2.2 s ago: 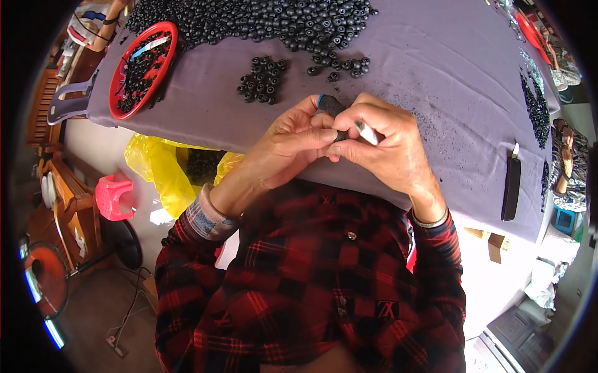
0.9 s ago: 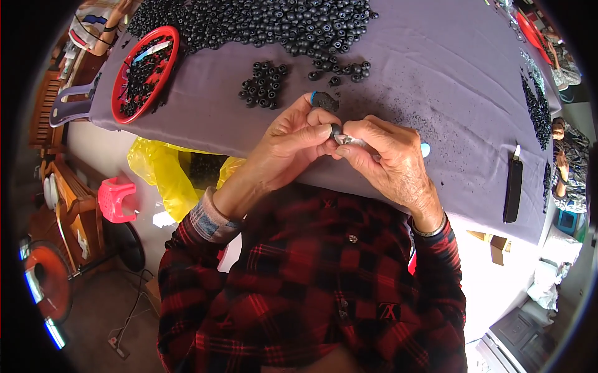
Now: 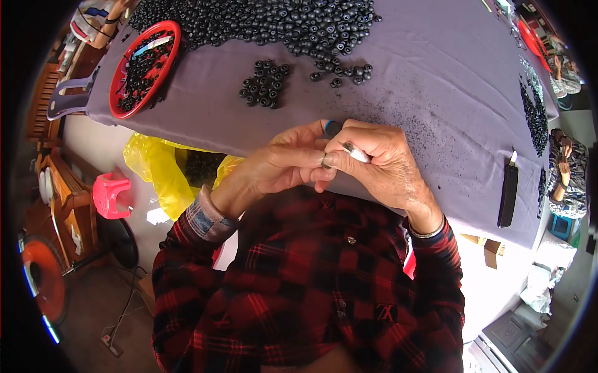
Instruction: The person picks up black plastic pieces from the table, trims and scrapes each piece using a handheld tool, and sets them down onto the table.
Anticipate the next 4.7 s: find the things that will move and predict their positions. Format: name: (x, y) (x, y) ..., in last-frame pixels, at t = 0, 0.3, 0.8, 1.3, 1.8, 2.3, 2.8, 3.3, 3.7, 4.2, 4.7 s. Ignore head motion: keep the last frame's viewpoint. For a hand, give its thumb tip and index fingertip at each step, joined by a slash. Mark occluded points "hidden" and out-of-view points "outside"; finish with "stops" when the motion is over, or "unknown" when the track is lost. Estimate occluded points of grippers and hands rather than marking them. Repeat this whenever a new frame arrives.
white and blue trimming knife: (358, 154) (354, 98) (350, 90) (368, 146) (368, 136) (363, 147) (366, 148) (362, 142) (366, 139) (340, 78) (351, 103)
black plastic piece: (326, 161) (316, 146) hidden hidden hidden hidden hidden hidden hidden hidden hidden
black plastic piece: (335, 83) (335, 83) (335, 90) (340, 139) (336, 142) (333, 130) (336, 133) (334, 128) (338, 141) hidden hidden
black plastic piece: (316, 76) (316, 76) (316, 76) (316, 76) (316, 76) (316, 76) (316, 76) (316, 76) (316, 76) (316, 76) (320, 109)
left hand: (327, 155)/(341, 133) (311, 138)/(311, 119) (287, 106)/(274, 92) (330, 133)/(337, 113) (332, 137)/(342, 122) (324, 122)/(327, 115) (325, 128)/(336, 118) (327, 132)/(333, 119) (334, 139)/(338, 124) (296, 129)/(286, 102) (295, 109)/(289, 92)
right hand: (326, 158)/(332, 154) (338, 104)/(352, 100) (336, 96)/(345, 87) (334, 149)/(337, 132) (337, 144)/(337, 139) (337, 152)/(342, 136) (342, 153)/(344, 138) (343, 134)/(348, 125) (351, 144)/(353, 132) (328, 84)/(336, 79) (321, 119)/(320, 105)

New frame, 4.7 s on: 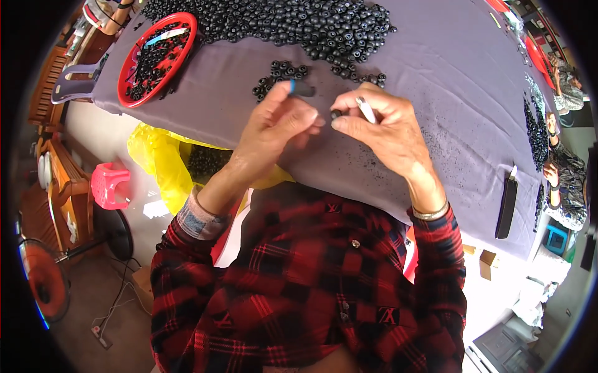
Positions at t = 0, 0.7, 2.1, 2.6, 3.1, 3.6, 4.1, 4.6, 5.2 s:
white and blue trimming knife: (367, 111) (379, 147) (392, 136) (381, 157) (396, 153) (396, 153) (398, 151) (413, 116) (392, 88)
small bunch of black plastic pieces: (279, 76) (279, 76) (279, 76) (279, 76) (287, 80) (285, 77) (198, 124) hidden hidden
black plastic piece: (337, 115) (353, 145) (348, 143) (351, 181) hidden hidden hidden hidden hidden
left hand: (311, 113)/(305, 95) (346, 139)/(354, 122) (344, 145)/(346, 124) (344, 171)/(355, 145) (305, 107)/(287, 67) (314, 84)/(308, 68) (220, 118)/(210, 108) (246, 109)/(235, 112) (356, 94)/(349, 97)
right hand: (337, 124)/(336, 110) (349, 150)/(352, 139) (377, 131)/(379, 126) (356, 157)/(363, 156) (383, 149)/(395, 149) (384, 148)/(394, 148) (387, 146)/(396, 145) (402, 114)/(406, 106) (388, 90)/(383, 79)

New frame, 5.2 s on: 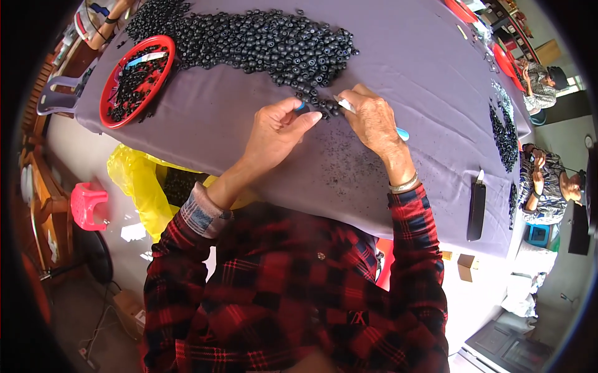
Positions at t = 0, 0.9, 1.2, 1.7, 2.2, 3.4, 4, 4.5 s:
white and blue trimming knife: (352, 108) (355, 154) (353, 151) (343, 156) (335, 154) (346, 111) (352, 160) (348, 167)
black plastic piece: hidden (333, 154) (324, 155) (322, 140) (323, 143) (250, 106) (255, 111) (255, 111)
left hand: (316, 117)/(310, 120) (328, 152)/(328, 142) (323, 148)/(316, 139) (314, 134)/(314, 129) (314, 142)/(319, 135) (252, 110)/(247, 96) (321, 158)/(324, 139) (320, 159)/(325, 142)
right hand: (349, 110)/(343, 100) (325, 163)/(331, 150) (323, 159)/(326, 151) (334, 154)/(337, 145) (325, 156)/(329, 148) (337, 113)/(343, 107) (325, 165)/(328, 149) (319, 170)/(327, 155)

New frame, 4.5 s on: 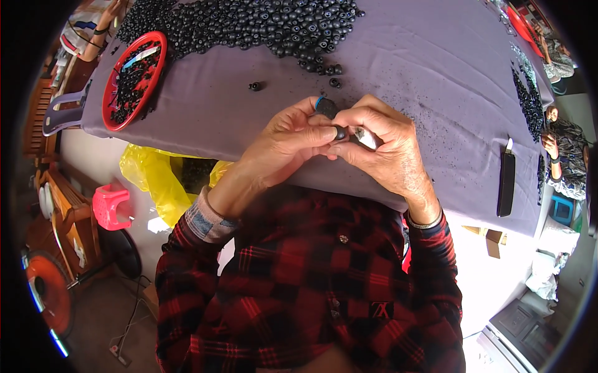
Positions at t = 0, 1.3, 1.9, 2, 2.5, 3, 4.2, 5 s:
white and blue trimming knife: (366, 138) (357, 84) (388, 120) (395, 127) (375, 134) (372, 134) (363, 123) (352, 153)
black plastic piece: (340, 133) (245, 78) stops
black plastic piece: hidden hidden (352, 113) (354, 119) (345, 131) (341, 136) (346, 146) (341, 145)
left hand: (333, 131)/(338, 111) (251, 83)/(249, 76) (261, 85)/(253, 68) (313, 106)/(314, 86) (336, 125)/(346, 109) (335, 130)/(343, 117) (336, 137)/(344, 117) (327, 149)/(338, 131)
right hand: (335, 143)/(341, 126) (343, 89)/(349, 80) (350, 123)/(357, 108) (349, 132)/(358, 113) (338, 141)/(344, 124) (338, 143)/(342, 135) (355, 124)/(359, 118) (329, 155)/(335, 149)

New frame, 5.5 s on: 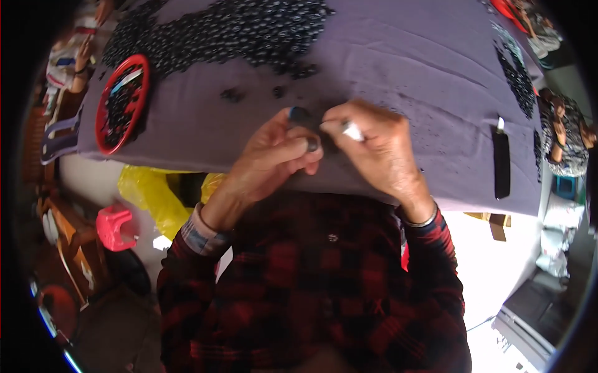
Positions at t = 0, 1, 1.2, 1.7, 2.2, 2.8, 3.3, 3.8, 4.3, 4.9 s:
white and blue trimming knife: (353, 131) (352, 117) (352, 114) (316, 132) (288, 91) (353, 126) (343, 132) (343, 124) (340, 132) (355, 93)
black plastic piece: (312, 145) (332, 171) (312, 142) (296, 158) (231, 101) hidden hidden hidden hidden hidden
black plastic piece: (278, 91) (278, 91) (278, 91) (278, 91) (297, 104) (324, 125) (323, 133) (317, 136) (308, 125) (339, 172)
left hand: (303, 140)/(307, 120) (318, 156)/(321, 133) (307, 139)/(307, 121) (291, 153)/(297, 133) (235, 106)/(228, 99) (312, 120)/(322, 103) (310, 132)/(319, 111) (311, 133)/(320, 116) (299, 123)/(311, 104) (322, 156)/(333, 126)
right hand: (327, 130)/(327, 122) (344, 102)/(345, 105) (346, 112)/(345, 111) (297, 139)/(305, 136) (284, 94)/(286, 85) (324, 134)/(323, 115) (313, 144)/(313, 124) (316, 133)/(314, 133) (324, 137)/(326, 123) (344, 104)/(346, 102)

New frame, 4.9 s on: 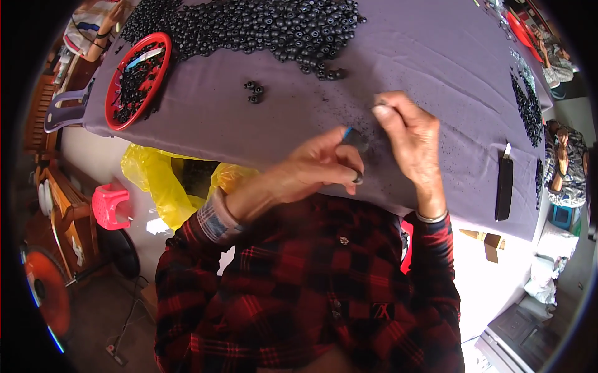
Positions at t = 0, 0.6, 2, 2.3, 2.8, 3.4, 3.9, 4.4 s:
white and blue trimming knife: (385, 104) (363, 132) (378, 137) (372, 138) (377, 138) (383, 119) (341, 75) (363, 126)
black plastic piece: (358, 178) (335, 154) hidden hidden hidden hidden hidden hidden
black plastic piece: hidden hidden (350, 132) (348, 136) (344, 145) (339, 144) hidden hidden
black plastic piece: hidden hidden hidden hidden hidden hidden (326, 76) (345, 125)
left hand: (347, 160)/(359, 133) (329, 146)/(340, 125) (342, 126)/(349, 112) (339, 130)/(349, 114) (338, 138)/(342, 117) (334, 137)/(336, 117) (275, 97)/(268, 85) (337, 123)/(338, 105)
right hand: (374, 113)/(375, 112) (339, 128)/(348, 132) (341, 139)/(348, 125) (339, 145)/(349, 130) (343, 148)/(346, 143) (363, 120)/(372, 119) (331, 86)/(334, 71) (338, 132)/(340, 114)

